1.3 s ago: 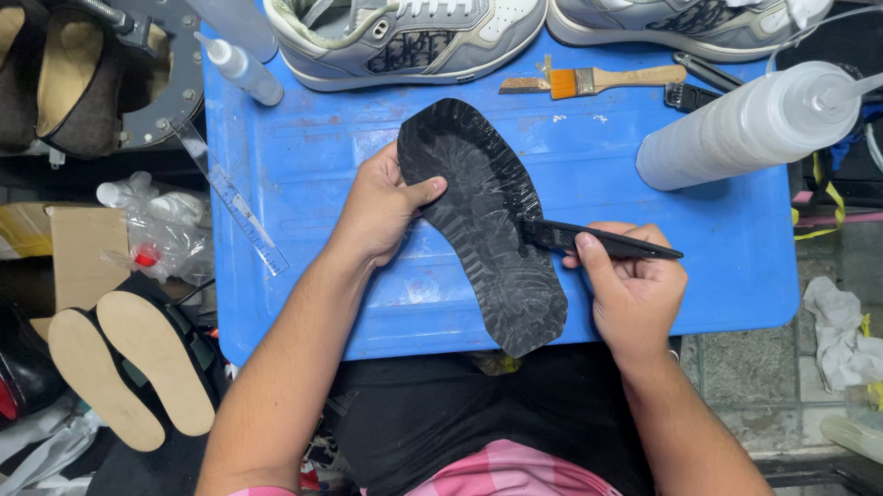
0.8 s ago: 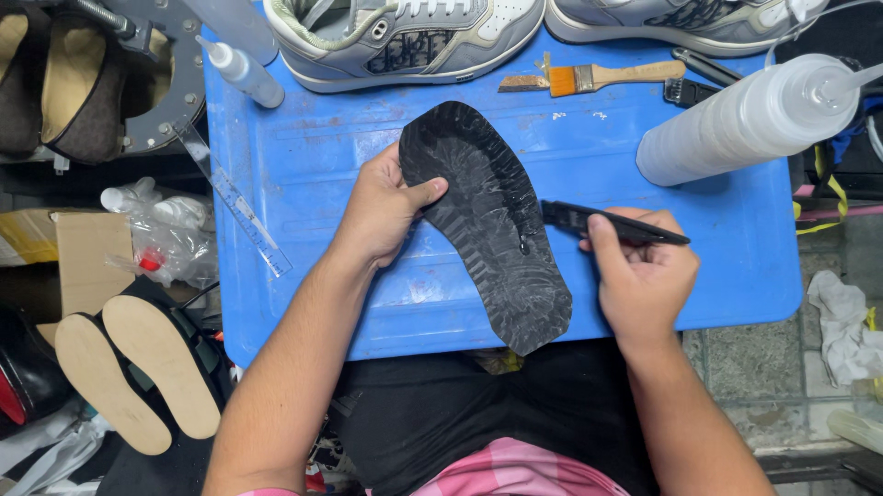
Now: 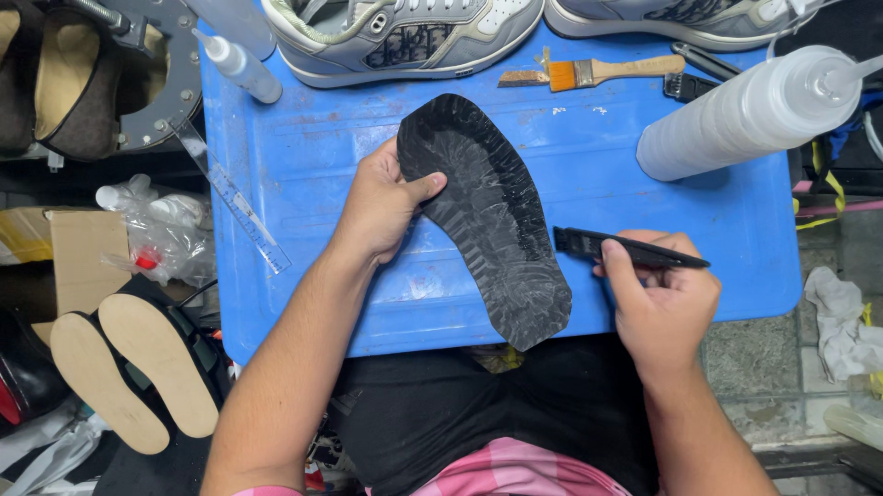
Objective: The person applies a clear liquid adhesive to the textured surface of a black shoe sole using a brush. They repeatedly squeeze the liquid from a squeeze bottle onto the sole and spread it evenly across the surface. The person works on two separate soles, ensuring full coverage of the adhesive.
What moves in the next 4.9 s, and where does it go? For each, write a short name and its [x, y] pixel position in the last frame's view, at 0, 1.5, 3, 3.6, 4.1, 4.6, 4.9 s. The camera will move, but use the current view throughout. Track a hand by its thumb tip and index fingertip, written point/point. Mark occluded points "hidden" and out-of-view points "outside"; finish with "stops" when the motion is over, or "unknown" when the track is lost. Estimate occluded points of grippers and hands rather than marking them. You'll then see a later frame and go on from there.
black shoe sole: [486, 220] [449, 213] [466, 249] [473, 249] [466, 244] [461, 239] [457, 239]
black glue brush: [628, 251] [609, 263] [477, 309] [461, 305] [436, 258] [442, 271] [439, 279]
left hand: [445, 178]/[447, 132] [398, 194]/[385, 153] [423, 313]/[307, 244] [424, 306]/[320, 231] [422, 304]/[315, 232] [421, 302]/[317, 230] [419, 301]/[307, 227]
right hand: [605, 246]/[617, 251] [601, 267]/[610, 268] [487, 319]/[464, 285] [468, 306]/[449, 280] [466, 284]/[427, 261] [470, 286]/[424, 269] [468, 286]/[424, 277]

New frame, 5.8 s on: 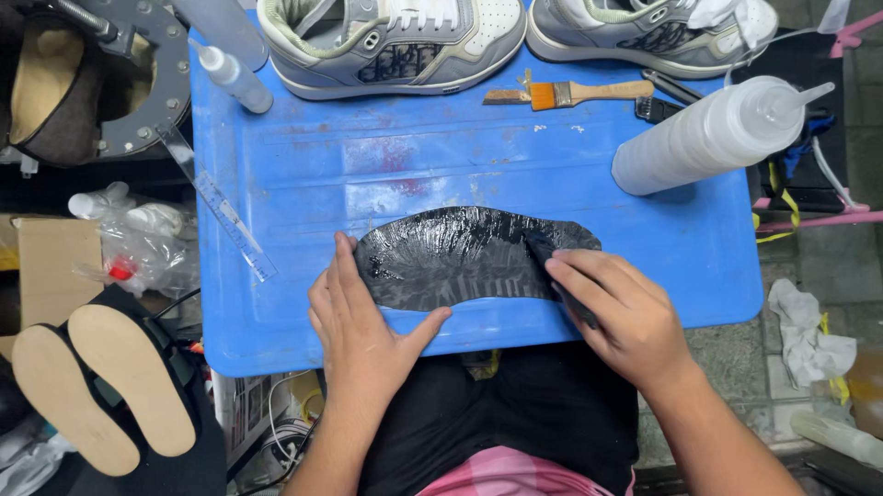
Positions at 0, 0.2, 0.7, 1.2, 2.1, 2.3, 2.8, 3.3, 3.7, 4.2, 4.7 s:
black shoe sole: [477, 258] [480, 254] [488, 255] [496, 257] [493, 260] [475, 252] [456, 246] stops
black glue brush: [561, 280] [545, 313] [621, 281] [696, 286] [694, 237] [708, 237] hidden hidden hidden hidden [607, 258]
large translucent squeeze bottle: [705, 139] [705, 139] [705, 139] [705, 139] [741, 140] [761, 153] [619, 143] [602, 141] [647, 149] [635, 198] [632, 176]
left hand: [447, 315]/[334, 239] [450, 314]/[336, 240] [451, 316]/[342, 238] [481, 323]/[494, 179] [479, 324]/[456, 178] [475, 317]/[419, 183] [461, 308]/[383, 183] [461, 308]/[383, 185] [461, 310]/[382, 188] [461, 310]/[380, 189] [474, 314]/[386, 184]
right hand: [562, 293]/[555, 263] [542, 314]/[537, 288] [609, 283]/[629, 257] [762, 252]/[720, 244] [851, 145]/[750, 132] [836, 179]/[751, 133] [574, 185]/[619, 116] [560, 180]/[590, 125] [598, 183]/[640, 134] [586, 235]/[626, 163] [623, 205]/[617, 159]

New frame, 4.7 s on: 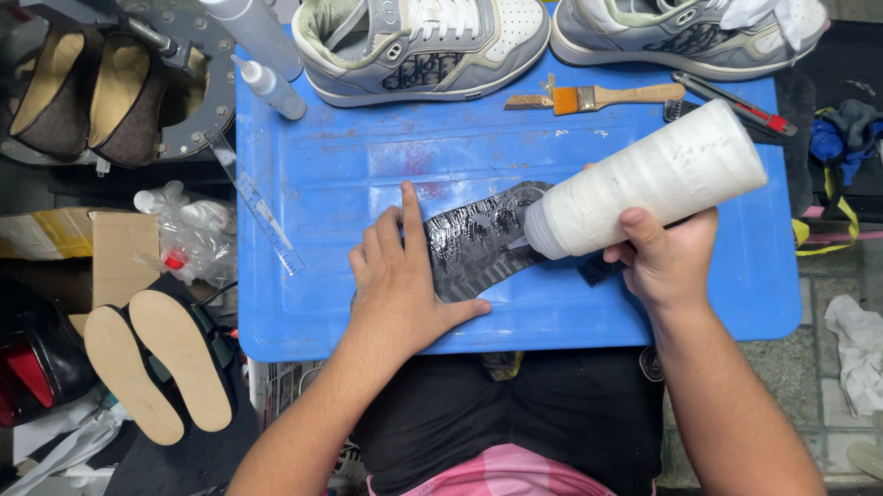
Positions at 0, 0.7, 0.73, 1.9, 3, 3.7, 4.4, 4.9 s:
black shoe sole: [465, 249] [472, 247] [473, 244] [483, 250] [458, 244] [462, 243] [460, 238] [457, 234]
black glue brush: [614, 263] [676, 259] [683, 254] [657, 296] [654, 235] [602, 207] [590, 210] [637, 242]
large translucent squeeze bottle: [643, 182] [723, 157] [736, 154] [756, 145] stops
left hand: [483, 313]/[401, 185] [496, 290]/[483, 164] [496, 290]/[486, 162] [491, 302]/[518, 166] [480, 287]/[513, 245] [485, 297]/[520, 245] [468, 292]/[522, 238] [468, 286]/[521, 233]
right hand: [627, 210]/[629, 164] [765, 156]/[688, 142] [770, 156]/[695, 139] [611, 246]/[599, 251] [705, 211]/[688, 212] [599, 212]/[615, 196] [584, 216]/[607, 205] [624, 240]/[657, 240]

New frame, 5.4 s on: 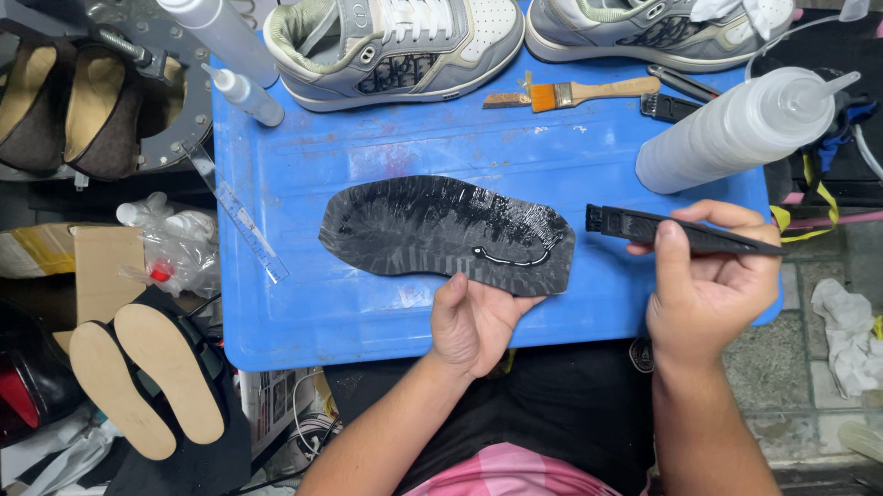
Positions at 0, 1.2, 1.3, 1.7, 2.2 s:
black shoe sole: [447, 231] [463, 220] [463, 219] [462, 222] [484, 226]
black glue brush: [676, 233] [741, 262] [705, 278] [603, 293] [638, 276]
left hand: [458, 275]/[513, 225] [471, 252]/[522, 202] [467, 242]/[520, 198] [471, 239]/[521, 213] [525, 271]/[493, 189]
right hand: [669, 230]/[710, 227] [733, 239]/[774, 237] [697, 269]/[735, 234] [587, 268]/[581, 253] [620, 247]/[616, 251]

